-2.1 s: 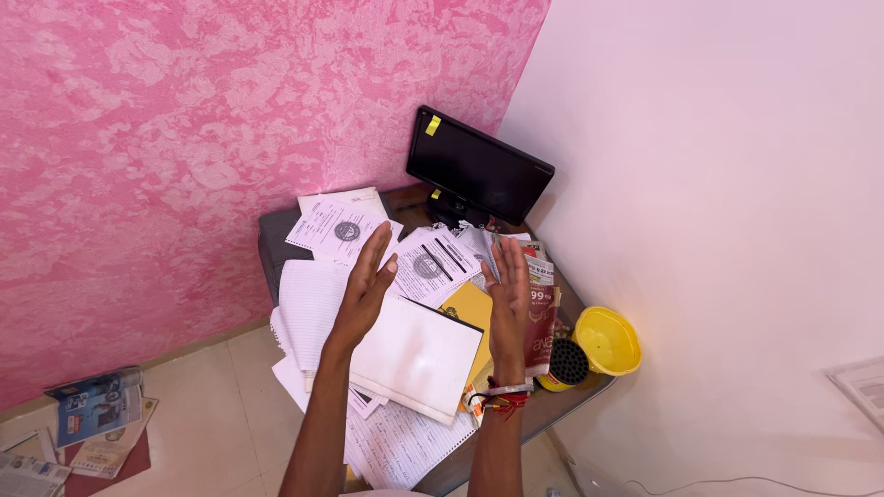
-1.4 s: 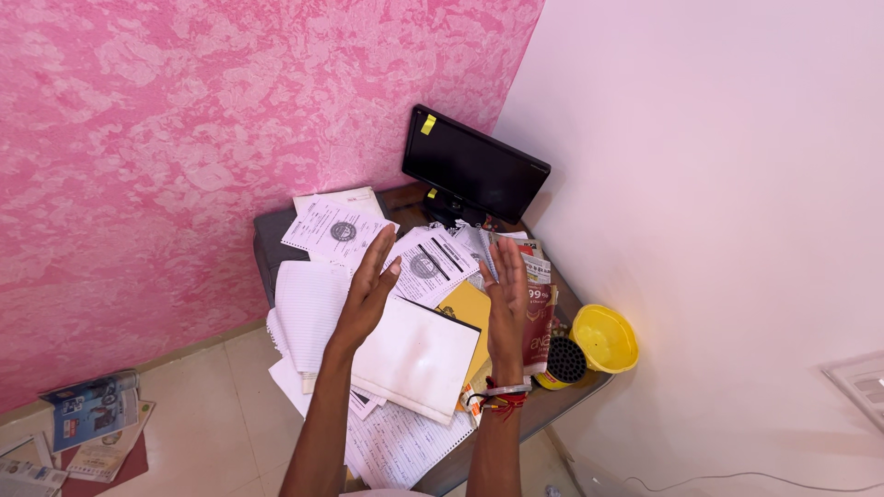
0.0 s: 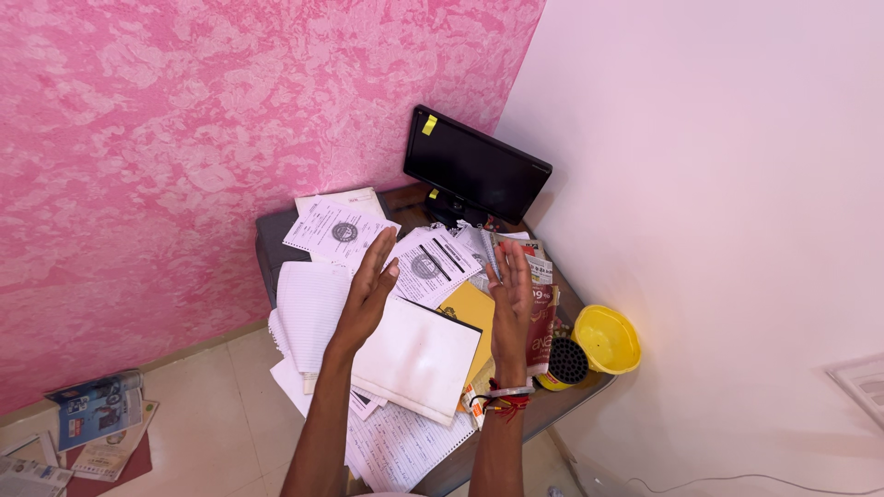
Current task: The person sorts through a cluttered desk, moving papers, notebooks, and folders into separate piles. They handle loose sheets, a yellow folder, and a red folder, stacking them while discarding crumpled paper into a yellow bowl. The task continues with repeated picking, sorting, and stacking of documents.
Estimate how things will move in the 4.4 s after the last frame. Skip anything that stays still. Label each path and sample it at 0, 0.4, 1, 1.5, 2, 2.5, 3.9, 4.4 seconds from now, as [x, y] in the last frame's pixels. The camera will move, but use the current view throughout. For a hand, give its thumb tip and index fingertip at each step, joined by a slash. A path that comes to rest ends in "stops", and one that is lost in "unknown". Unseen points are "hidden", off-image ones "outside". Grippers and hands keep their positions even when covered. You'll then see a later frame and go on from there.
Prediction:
white folder with black lining: [410, 356] [410, 356] [410, 356] [410, 356] [410, 356] [410, 356] [451, 329] [507, 301]
left hand: [396, 269]/[390, 232] [402, 273]/[394, 233] [421, 302]/[412, 269] [426, 301]/[418, 269] [491, 281]/[482, 254] [469, 293]/[452, 273] [475, 345]/[438, 336] [475, 334]/[477, 333]
right hand: [495, 282]/[514, 242] [496, 287]/[516, 247] [516, 306]/[531, 276] [529, 317]/[544, 285] [596, 289]/[601, 259] [570, 264]/[564, 243] [491, 337]/[481, 339] [557, 311]/[550, 301]

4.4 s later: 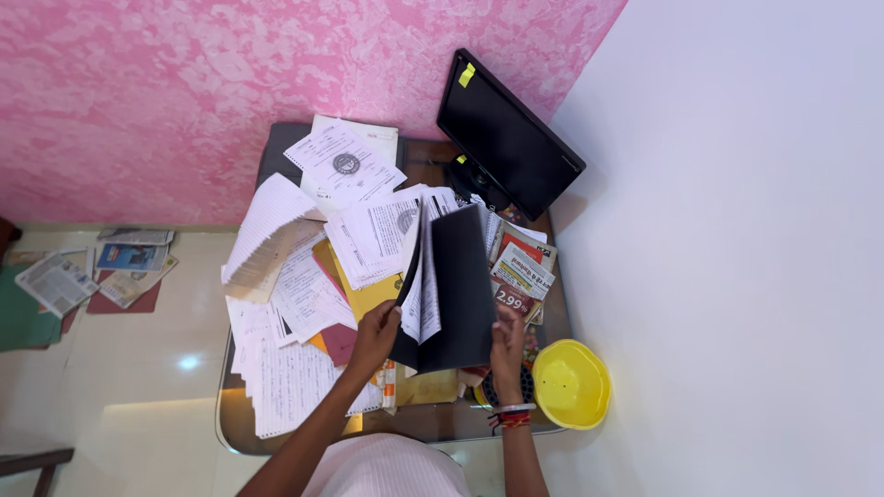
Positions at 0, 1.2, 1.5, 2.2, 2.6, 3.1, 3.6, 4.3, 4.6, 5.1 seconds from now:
white folder with black lining: [442, 290] [375, 283] [365, 272] [361, 281] [375, 293] [380, 304] [397, 364] [368, 326] stops
stack of printed forms with round seal: [428, 283] [436, 292] [429, 287] [483, 264] [470, 286] [451, 291] [450, 249] [381, 204] stops
left hand: [398, 310]/[405, 309] [326, 291]/[332, 288] [307, 274]/[313, 279] [323, 276]/[329, 257] [340, 309]/[312, 286] [340, 331]/[343, 317] [348, 342]/[347, 334] [319, 251]/[310, 232] [407, 144]/[397, 116] [460, 85]/[479, 55]
right hand: [497, 322]/[498, 309] [429, 324]/[442, 321] [429, 313]/[437, 314] [473, 298]/[486, 287] [471, 324]/[482, 312] [459, 327]/[471, 315] [455, 281]/[468, 271] [518, 230]/[503, 229] [562, 186]/[590, 192] [575, 156]/[585, 180]

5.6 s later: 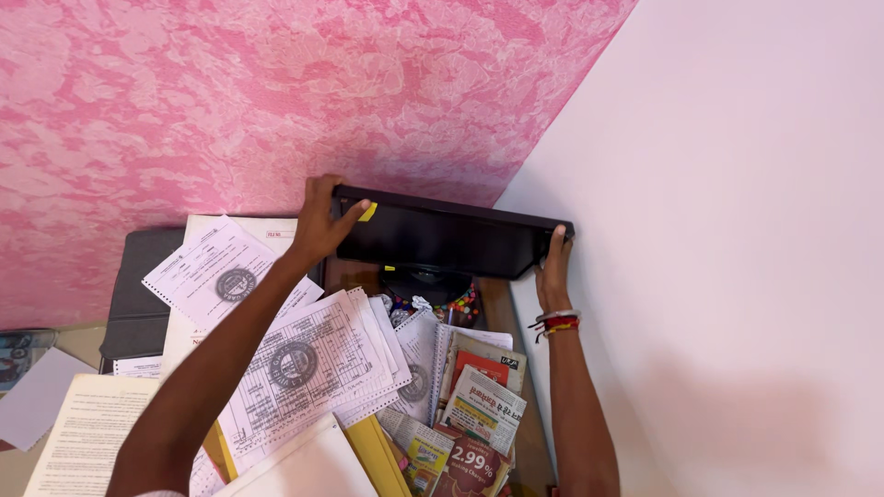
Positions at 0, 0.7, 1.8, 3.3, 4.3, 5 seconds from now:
white folder with black lining: [307, 467] [307, 467] [307, 467] [307, 467] outside [356, 486]
stack of printed forms with round seal: [294, 366] [294, 366] [294, 366] [290, 338] [262, 285] [262, 285]
printed forms with black header bars: [384, 341] [384, 341] [384, 341] [351, 298] hidden hidden
black computer monitor: [445, 235] [432, 222] [435, 220] [432, 204] stops
yellow folder: [376, 456] [376, 456] [376, 456] [376, 456] [275, 389] [294, 402]
left hand: [365, 203]/[342, 178] [349, 195]/[330, 187] [352, 198]/[335, 188] [227, 423]/[226, 401] [223, 483]/[229, 458] [270, 441]/[236, 417]
right hand: [562, 229]/[567, 228] [547, 189]/[543, 188] [543, 184]/[539, 196] [369, 347]/[373, 329] [303, 346]/[321, 338] [410, 427]/[426, 409]

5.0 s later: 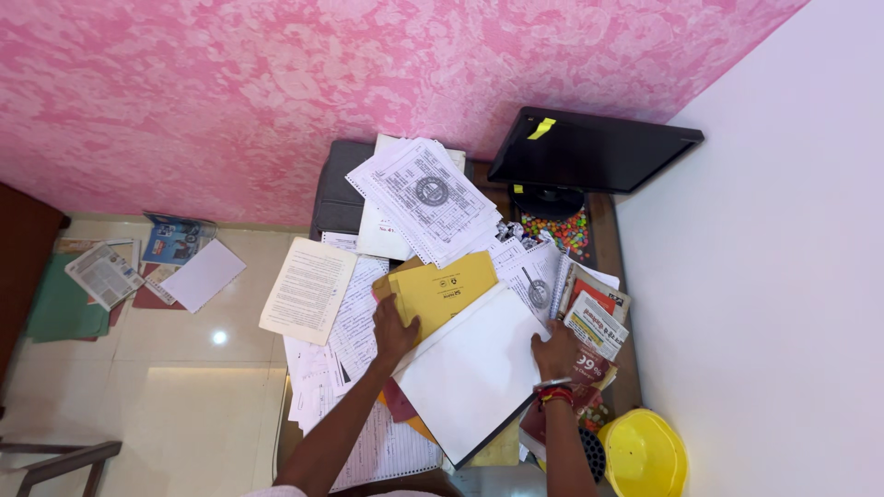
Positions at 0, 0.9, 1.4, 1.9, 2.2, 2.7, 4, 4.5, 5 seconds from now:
white folder with black lining: [474, 373] [509, 378] stops
cream printed page with loose white sheets: [308, 290] [304, 282] [341, 308] [348, 321] [360, 303] [331, 253] [389, 296] [410, 306] [450, 351]
yellow folder: [442, 291] [450, 306] [452, 304] [451, 305] [452, 304] [453, 303] [472, 288] stops
brown folder: [387, 282] [444, 294] stops
left hand: [420, 318]/[397, 293] [344, 297]/[309, 282] [326, 325]/[314, 312] [343, 339]/[328, 339] [342, 315]/[330, 312] [307, 275]/[299, 260] [364, 303]/[367, 299] [390, 329]/[389, 321] [435, 372]/[437, 369]
right hand: [533, 333]/[547, 322] [444, 336]/[464, 310] [444, 334]/[466, 309] [446, 334]/[465, 309] [445, 334]/[465, 309] [450, 328]/[468, 311] [469, 338]/[473, 325] [508, 370]/[511, 364] [514, 401]/[510, 400]

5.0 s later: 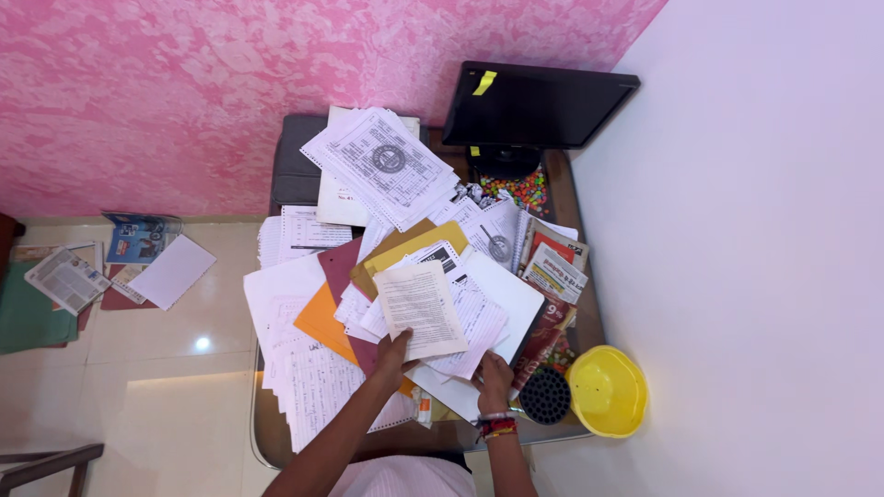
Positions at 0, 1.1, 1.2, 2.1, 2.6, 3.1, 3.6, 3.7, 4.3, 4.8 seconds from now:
white folder with black lining: [486, 329] [486, 329] [486, 329] [486, 329] [486, 329] [486, 329] [444, 338] [450, 343] [494, 342] [427, 326]
cream printed page with loose white sheets: [420, 309] [432, 316] [439, 317] [436, 325] [397, 235] [359, 181] [370, 178] stops
yellow folder: [421, 243] [421, 243] [421, 243] [421, 243] [421, 243] [421, 243] [403, 269] [403, 277] [411, 301] [365, 327]
left hand: [408, 332]/[411, 330] [429, 339]/[425, 359] [440, 344]/[435, 364] [415, 317]/[389, 309] [371, 259]/[361, 239] [348, 208]/[311, 196] [391, 313]/[365, 280] [386, 311]/[354, 284] [395, 325]/[378, 326] [384, 336]/[375, 332]
right hand: [487, 350]/[483, 350] [481, 358]/[487, 374] [491, 342]/[497, 351] [457, 329]/[475, 331] [436, 265]/[442, 260] [477, 319]/[487, 317] [471, 346]/[512, 346] [484, 348]/[519, 345] [536, 325]/[550, 304] [458, 315]/[484, 288]

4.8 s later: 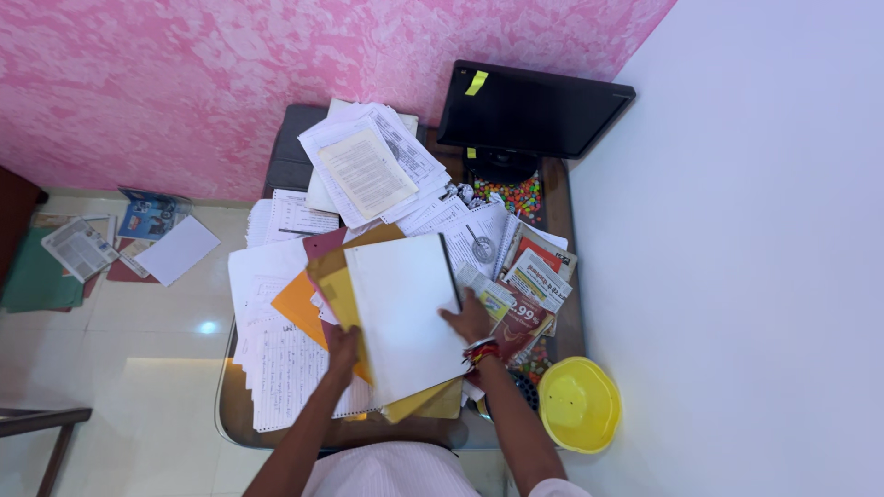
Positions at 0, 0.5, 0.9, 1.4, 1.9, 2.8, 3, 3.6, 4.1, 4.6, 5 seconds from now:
white folder with black lining: [407, 318] [378, 317] [366, 258] [337, 144] [346, 146] stops
yellow folder: [345, 311] [385, 416] [347, 339] [382, 179] [335, 210] stops
brown folder: [356, 243] [363, 226] [368, 161] [373, 93] [391, 96] stops
tan mathematics notebook with orange spine: [439, 403] [439, 403] [439, 403] [413, 344] [417, 348] [377, 316] [367, 297] [353, 286] stops
folded newspaper with maroon 2.99% ad: [517, 326] [517, 326] [517, 326] [517, 326] [517, 326] [502, 338] [499, 338] [563, 315] [521, 300] [539, 307] [434, 316]
folded grey newspaper with yellow ad: [490, 301] [490, 301] [490, 301] [490, 301] [490, 301] [490, 301] [490, 301] [457, 319] [446, 320] [417, 317] [360, 323]
left hand: [362, 321]/[355, 317] [342, 314]/[331, 290] [315, 284]/[310, 254] [302, 158]/[294, 140] [358, 261]/[362, 244] [360, 279]/[356, 276] [352, 261]/[346, 250] [435, 323]/[431, 288] [415, 319]/[413, 297] [387, 315]/[388, 296] [355, 321]/[358, 299]
right hand: [438, 309]/[467, 286] [428, 331]/[432, 325] [393, 292]/[402, 279] [396, 328]/[401, 321] [424, 356]/[458, 357] [509, 345]/[537, 344] [507, 335]/[517, 338] [592, 331]/[590, 323] [533, 309]/[551, 313] [555, 305]/[568, 303] [451, 325]/[459, 317]

